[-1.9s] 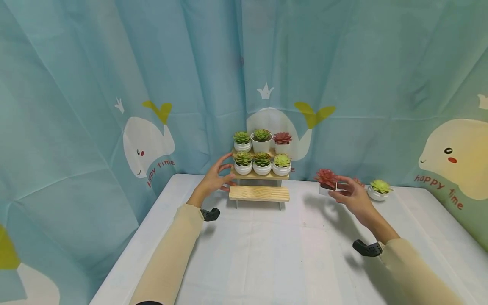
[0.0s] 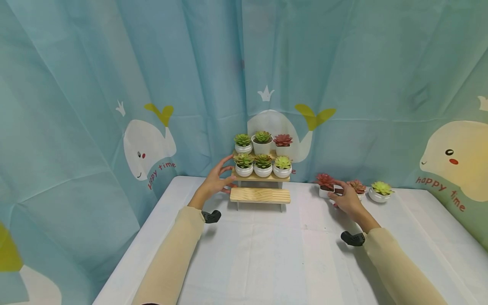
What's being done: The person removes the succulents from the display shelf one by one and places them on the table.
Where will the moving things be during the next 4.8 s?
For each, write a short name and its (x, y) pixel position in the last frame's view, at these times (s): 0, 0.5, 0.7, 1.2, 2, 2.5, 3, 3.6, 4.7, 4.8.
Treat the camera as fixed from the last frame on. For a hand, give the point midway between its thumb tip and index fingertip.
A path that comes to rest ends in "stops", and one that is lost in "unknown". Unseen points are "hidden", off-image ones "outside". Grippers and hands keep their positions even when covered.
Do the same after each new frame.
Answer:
right hand: (331, 188) (331, 189) (334, 189) (339, 188) (333, 184) (320, 176) (302, 169) (288, 168) (284, 166) (284, 167)

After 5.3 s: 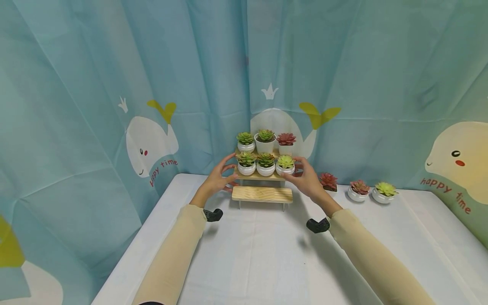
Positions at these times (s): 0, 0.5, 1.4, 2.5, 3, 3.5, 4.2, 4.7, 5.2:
light green succulent in round white pot: (285, 166) (286, 167) (299, 167) (320, 184) (329, 193) (332, 202) (332, 209) stops
right hand: (287, 166) (288, 167) (301, 167) (322, 186) (331, 194) (335, 203) (334, 210) stops

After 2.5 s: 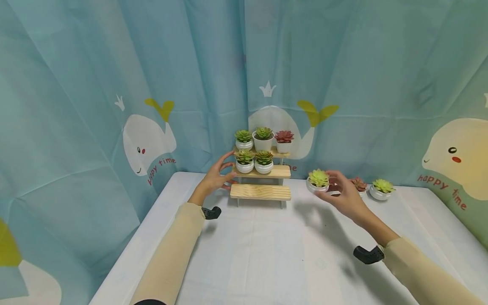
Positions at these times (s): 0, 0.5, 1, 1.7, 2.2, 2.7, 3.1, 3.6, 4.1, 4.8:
light green succulent in round white pot: (318, 181) (327, 191) (331, 200) (330, 206) stops
right hand: (320, 183) (329, 192) (333, 201) (332, 208) (332, 208) (333, 209) (334, 209) (334, 205) (337, 189) (322, 169)

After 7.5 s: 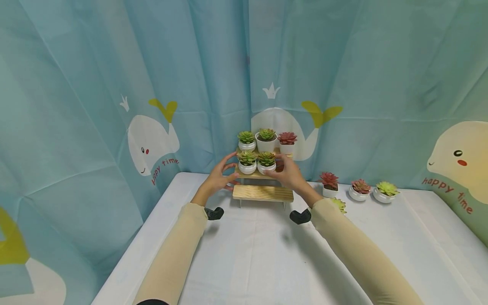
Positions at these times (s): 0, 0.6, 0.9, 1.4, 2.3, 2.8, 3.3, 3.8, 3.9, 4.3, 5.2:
dark green succulent in round white pot: (266, 164) (267, 164) (270, 163) (276, 162) (310, 170) (344, 177) (365, 186) (373, 196) (373, 199) (370, 206) (368, 211)
right hand: (269, 164) (269, 165) (272, 164) (279, 163) (313, 172) (349, 178) (370, 188) (376, 199) (376, 202) (373, 209) (371, 214)

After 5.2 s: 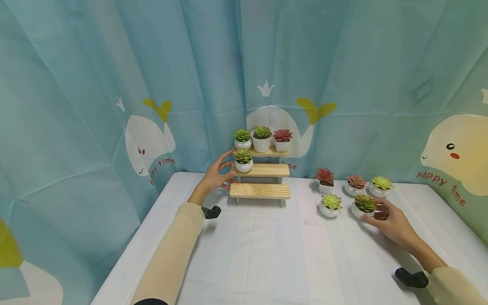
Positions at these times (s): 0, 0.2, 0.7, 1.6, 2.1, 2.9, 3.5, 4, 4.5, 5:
right hand: (367, 209) (367, 209) (367, 209) (367, 209) (370, 204) (378, 186) (355, 166) (332, 158) (303, 156) (277, 156)

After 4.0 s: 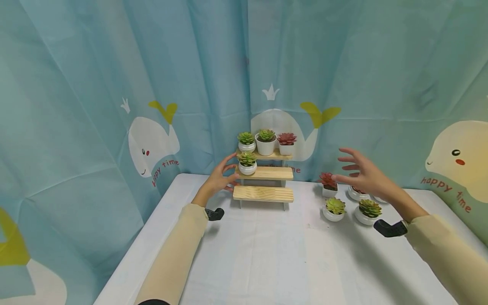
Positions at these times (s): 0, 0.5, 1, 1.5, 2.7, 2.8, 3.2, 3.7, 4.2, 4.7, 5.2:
right hand: (336, 162) (307, 159) (281, 158) (261, 161) (249, 163) (249, 163) (249, 163) (248, 163) (249, 163) (251, 161) (256, 160)

